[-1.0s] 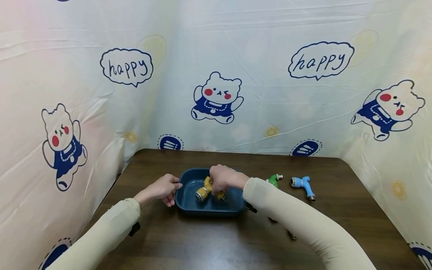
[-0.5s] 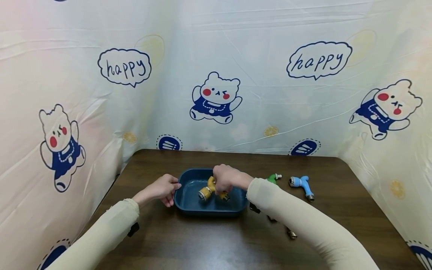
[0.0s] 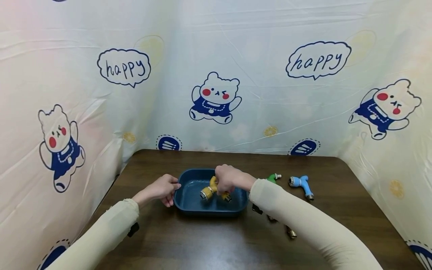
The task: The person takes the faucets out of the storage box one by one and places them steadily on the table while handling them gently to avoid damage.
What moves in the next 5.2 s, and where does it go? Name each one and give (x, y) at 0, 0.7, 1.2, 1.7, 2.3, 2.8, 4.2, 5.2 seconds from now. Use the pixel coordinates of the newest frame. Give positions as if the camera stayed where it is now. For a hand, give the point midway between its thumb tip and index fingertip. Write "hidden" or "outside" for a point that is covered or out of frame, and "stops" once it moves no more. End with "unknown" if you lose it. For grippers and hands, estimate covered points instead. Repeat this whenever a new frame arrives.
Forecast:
yellow faucet: (214, 187) (219, 187) (223, 187) (227, 187) (231, 188) (236, 190) (251, 189) (258, 190)
right hand: (212, 192) (218, 192) (221, 192) (226, 192) (231, 194) (236, 196) (250, 196) (255, 197)

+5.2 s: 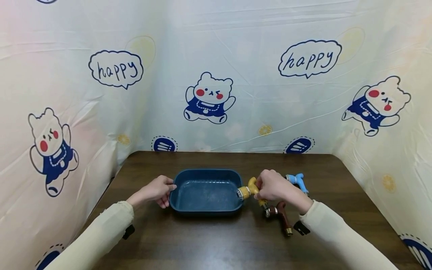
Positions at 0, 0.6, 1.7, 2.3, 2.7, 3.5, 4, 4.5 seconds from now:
yellow faucet: (252, 189) (257, 190) (268, 194) (274, 197) (280, 200) (288, 202) (295, 203) (298, 205)
right hand: (250, 196) (255, 198) (267, 203) (273, 206) (279, 208) (287, 211) (295, 212) (298, 213)

